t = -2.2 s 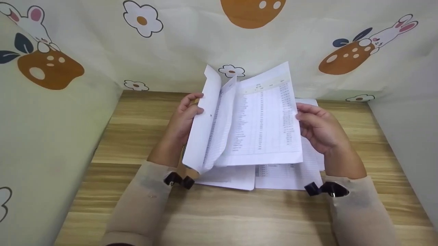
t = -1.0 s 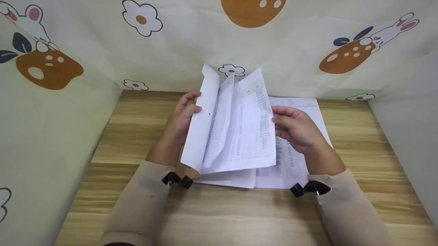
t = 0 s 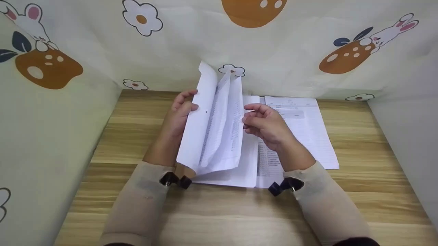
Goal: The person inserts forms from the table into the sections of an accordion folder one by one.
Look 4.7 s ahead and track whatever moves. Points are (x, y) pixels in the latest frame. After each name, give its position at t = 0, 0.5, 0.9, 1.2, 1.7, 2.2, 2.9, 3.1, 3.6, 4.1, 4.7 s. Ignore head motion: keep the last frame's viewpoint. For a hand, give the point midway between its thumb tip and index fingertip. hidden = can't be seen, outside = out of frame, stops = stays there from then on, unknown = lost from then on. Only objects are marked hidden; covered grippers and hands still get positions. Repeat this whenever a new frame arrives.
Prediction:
printed paper form: (274, 154) (274, 154) (274, 154) (274, 154) (274, 154) (274, 154) (286, 146) stops
right hand: (241, 116) (241, 120) (242, 118) (257, 117) (293, 120) (305, 123) (306, 133) (304, 136) stops

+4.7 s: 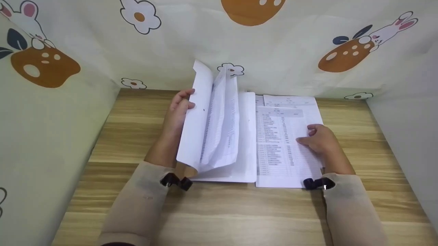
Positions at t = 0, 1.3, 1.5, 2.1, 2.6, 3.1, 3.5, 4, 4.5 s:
white accordion folder: (214, 128) (213, 128) (213, 128) (208, 125) stops
printed paper form: (285, 144) (288, 144) (289, 143) (287, 130) (287, 125) (291, 121) (295, 119) (277, 116) (257, 118)
left hand: (191, 100) (190, 99) (190, 99) (184, 96) (182, 96) (179, 96) (179, 96) (182, 97) (183, 97)
right hand: (301, 136) (311, 135) (310, 135) (313, 124) (316, 120) (321, 115) (321, 111) (307, 105) (293, 105)

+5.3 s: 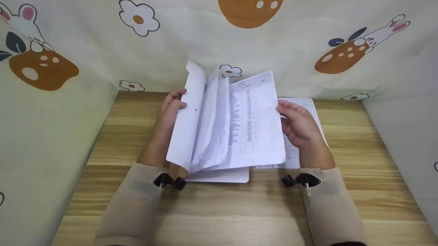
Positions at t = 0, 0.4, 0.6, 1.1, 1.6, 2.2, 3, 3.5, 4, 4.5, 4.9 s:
printed paper form: (247, 123) (241, 124) (239, 125) (236, 127) (233, 127) (234, 128) hidden hidden hidden hidden hidden
printed paper form: (294, 147) (294, 147) (294, 147) (294, 147) (294, 147) (294, 147) (294, 147) (294, 147) (293, 130) stops
right hand: (273, 107) (259, 109) (253, 110) (243, 112) (241, 114) (270, 114) (320, 119) (323, 127) (321, 138) (315, 141) (316, 136)

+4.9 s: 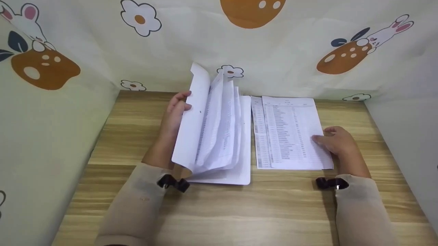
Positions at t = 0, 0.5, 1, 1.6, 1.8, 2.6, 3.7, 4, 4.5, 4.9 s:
printed paper form: (294, 133) (296, 135) (295, 135) (297, 129) (297, 126) (294, 121) (277, 121) (275, 120) (266, 124) (257, 125)
right hand: (317, 137) (315, 138) (320, 136) (318, 130) (320, 127) (320, 120) (305, 122) (304, 123) (295, 127) (285, 127)

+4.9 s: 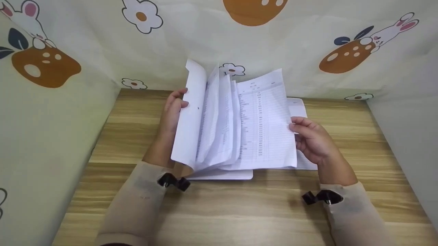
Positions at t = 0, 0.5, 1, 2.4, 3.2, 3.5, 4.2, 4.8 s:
printed paper form: (259, 124) (252, 125) (247, 127) (240, 126) hidden hidden hidden hidden
printed paper form: (300, 143) (300, 143) (300, 143) (300, 143) (300, 143) (300, 143) (284, 132) (286, 133)
right hand: (287, 126) (268, 124) (254, 125) (251, 122) (291, 121) (301, 120) (302, 127) (302, 132)

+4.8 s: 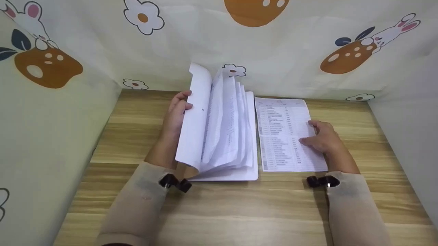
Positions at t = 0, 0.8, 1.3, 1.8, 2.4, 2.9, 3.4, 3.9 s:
printed paper form: (287, 134) (292, 137) (294, 131) (302, 120) (297, 119) (293, 117) (288, 117) (289, 115)
right hand: (303, 133) (314, 133) (317, 128) (330, 119) (327, 115) (322, 117) (319, 120) (319, 119)

